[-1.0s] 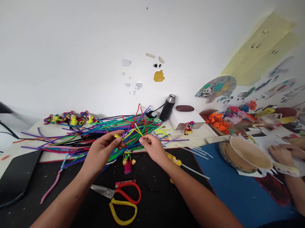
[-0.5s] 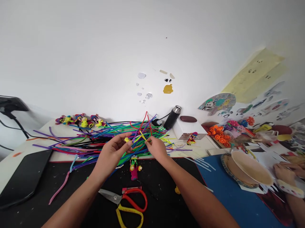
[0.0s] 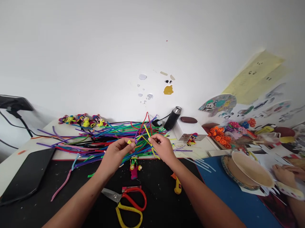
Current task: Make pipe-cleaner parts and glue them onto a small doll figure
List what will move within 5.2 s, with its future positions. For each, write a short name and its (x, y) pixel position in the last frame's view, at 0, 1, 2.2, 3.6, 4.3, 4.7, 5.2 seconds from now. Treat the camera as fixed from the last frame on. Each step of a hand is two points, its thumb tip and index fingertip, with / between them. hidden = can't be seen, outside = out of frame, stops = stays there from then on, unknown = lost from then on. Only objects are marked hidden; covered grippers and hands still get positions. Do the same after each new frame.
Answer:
long yellow pipe cleaner: (151, 139) (151, 174) (150, 178) (139, 175) (139, 169) (139, 172) (150, 197)
small purple and yellow pipe-cleaner part: (130, 142) (136, 147) (135, 151) (139, 172) (134, 163) (135, 164) (137, 166)
left hand: (137, 143)/(135, 145) (142, 148)/(143, 149) (141, 152)/(141, 151) (144, 179)/(144, 176) (140, 167)/(134, 162) (143, 166)/(136, 162) (145, 169)/(138, 165)
right hand: (150, 138)/(151, 142) (146, 166)/(147, 171) (144, 168)/(146, 173) (144, 171)/(147, 174) (138, 173)/(140, 176) (135, 180)/(137, 183) (142, 171)/(141, 177)

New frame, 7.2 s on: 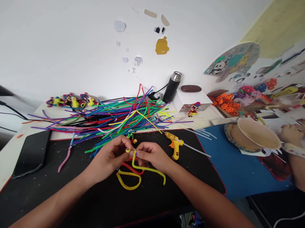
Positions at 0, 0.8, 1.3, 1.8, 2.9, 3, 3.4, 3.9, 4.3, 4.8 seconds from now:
long yellow pipe cleaner: (147, 168) (146, 169) (144, 163) (130, 147) (129, 154) (130, 154) (128, 154) (128, 140) (128, 141) (130, 143)
small purple and yellow pipe-cleaner part: (129, 151) (129, 150) (126, 143) (126, 140) (125, 148) (124, 148) (124, 149) (124, 138) (125, 138) (125, 141)
left hand: (134, 151)/(131, 150) (133, 151)/(132, 150) (134, 145)/(130, 143) (135, 141)/(129, 140) (132, 149)/(127, 146) (132, 150)/(127, 147) (131, 153)/(127, 150) (130, 141)/(127, 136) (131, 139)/(128, 136) (131, 144)/(128, 139)
right hand: (134, 152)/(136, 157) (133, 151)/(135, 155) (132, 151)/(133, 157) (128, 153)/(130, 157) (127, 154)/(130, 157) (127, 153)/(131, 156) (129, 152)/(135, 154) (131, 140)/(131, 143) (130, 141)/(133, 143) (132, 142)/(134, 144)

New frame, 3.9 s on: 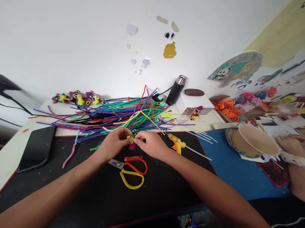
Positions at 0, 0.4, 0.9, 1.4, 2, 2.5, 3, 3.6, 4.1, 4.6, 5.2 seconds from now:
long yellow pipe cleaner: (132, 140) (133, 141) (134, 142) (132, 141) (135, 143) (136, 145) (137, 146) (138, 145) (151, 143) (156, 143) (156, 145)
small purple and yellow pipe-cleaner part: (129, 137) (130, 138) (131, 140) (129, 139) (130, 140) (132, 142) (133, 142) (133, 141) (137, 122) (144, 125) (145, 126)
left hand: (135, 140)/(132, 136) (136, 139)/(133, 135) (136, 144)/(133, 139) (135, 141)/(131, 138) (134, 142)/(130, 138) (137, 145)/(134, 141) (137, 145)/(134, 141) (137, 144)/(134, 140) (143, 124)/(138, 122) (149, 127)/(145, 125) (150, 128)/(146, 125)
right hand: (135, 140)/(136, 143) (135, 141)/(137, 143) (137, 141)/(138, 144) (135, 143)/(134, 142) (136, 146)/(138, 148) (136, 148)/(140, 150) (137, 148)/(140, 151) (139, 145)/(140, 149) (143, 126)/(143, 129) (149, 129)/(147, 129) (149, 129)/(149, 131)

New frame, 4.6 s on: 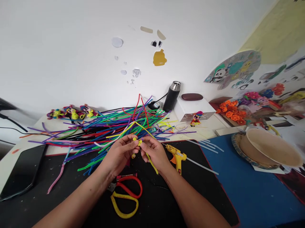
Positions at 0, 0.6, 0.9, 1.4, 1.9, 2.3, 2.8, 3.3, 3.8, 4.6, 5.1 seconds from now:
long yellow pipe cleaner: (149, 159) (149, 162) (152, 160) (151, 160) (152, 161) (151, 161) (150, 161) (150, 161) (149, 162) (133, 151) (118, 164)
small purple and yellow pipe-cleaner part: (135, 139) (136, 140) (137, 140) (136, 142) (136, 143) (135, 144) (135, 144) (135, 143) (134, 142) (127, 144) (113, 159)
left hand: (140, 142)/(137, 138) (141, 143)/(137, 139) (144, 146)/(140, 138) (143, 147)/(141, 142) (144, 148)/(142, 143) (145, 149)/(142, 145) (144, 150)/(142, 144) (143, 147)/(141, 144) (142, 144)/(139, 141) (134, 147)/(132, 145) (121, 165)/(120, 160)
right hand: (141, 143)/(141, 143) (141, 144)/(142, 145) (143, 143)/(143, 143) (144, 142)/(143, 145) (143, 143)/(143, 145) (143, 143)/(143, 145) (143, 143)/(142, 146) (141, 143)/(141, 146) (140, 145)/(139, 144) (133, 151)/(135, 153) (126, 163)/(129, 166)

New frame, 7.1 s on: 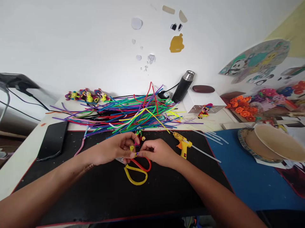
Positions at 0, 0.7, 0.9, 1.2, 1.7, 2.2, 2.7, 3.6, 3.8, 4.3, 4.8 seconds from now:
long yellow pipe cleaner: (134, 155) (134, 147) (134, 143) (134, 146) (137, 158) (135, 150) (135, 150) (137, 149) (137, 141) (145, 125) (153, 127)
small purple and yellow pipe-cleaner part: (132, 149) (129, 144) (128, 139) (128, 142) (133, 154) (130, 146) (130, 146) (131, 145) (132, 139) (140, 124) (150, 126)
left hand: (138, 156)/(138, 146) (134, 149)/(132, 142) (135, 144)/(130, 138) (135, 146)/(130, 140) (139, 162)/(137, 153) (137, 151)/(132, 145) (138, 151)/(133, 144) (139, 150)/(134, 144) (141, 142)/(140, 139) (147, 125)/(146, 123) (157, 128)/(154, 125)
right hand: (136, 155)/(141, 157) (137, 148)/(138, 151) (136, 145)/(137, 149) (136, 147)/(138, 151) (135, 158)/(140, 157) (137, 150)/(139, 154) (136, 152)/(139, 155) (139, 150)/(141, 153) (139, 144)/(140, 148) (147, 127)/(148, 132) (157, 126)/(156, 131)

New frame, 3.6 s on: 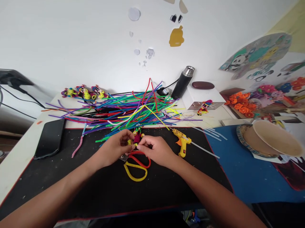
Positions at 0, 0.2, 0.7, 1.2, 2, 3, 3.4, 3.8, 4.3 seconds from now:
long yellow pipe cleaner: (136, 146) (136, 138) (144, 122) (152, 124) (152, 124) (147, 121) (137, 108) (133, 106) (113, 92)
small purple and yellow pipe-cleaner part: (130, 142) (131, 136) (139, 120) (149, 122) (148, 122) (138, 117) (131, 112) (125, 109) (105, 99)
left hand: (138, 147)/(133, 141) (141, 139)/(139, 136) (146, 122)/(145, 120) (156, 124)/(153, 122) (156, 124)/(154, 122) (147, 118)/(144, 117) (132, 107)/(130, 107) (125, 104)/(126, 104) (101, 94)/(103, 94)
right hand: (138, 147)/(140, 150) (138, 141)/(139, 144) (146, 123)/(148, 129) (156, 122)/(155, 128) (155, 124)/(154, 128) (152, 125)/(149, 133) (128, 173)/(129, 158) (136, 169)/(129, 158) (143, 176)/(135, 159)

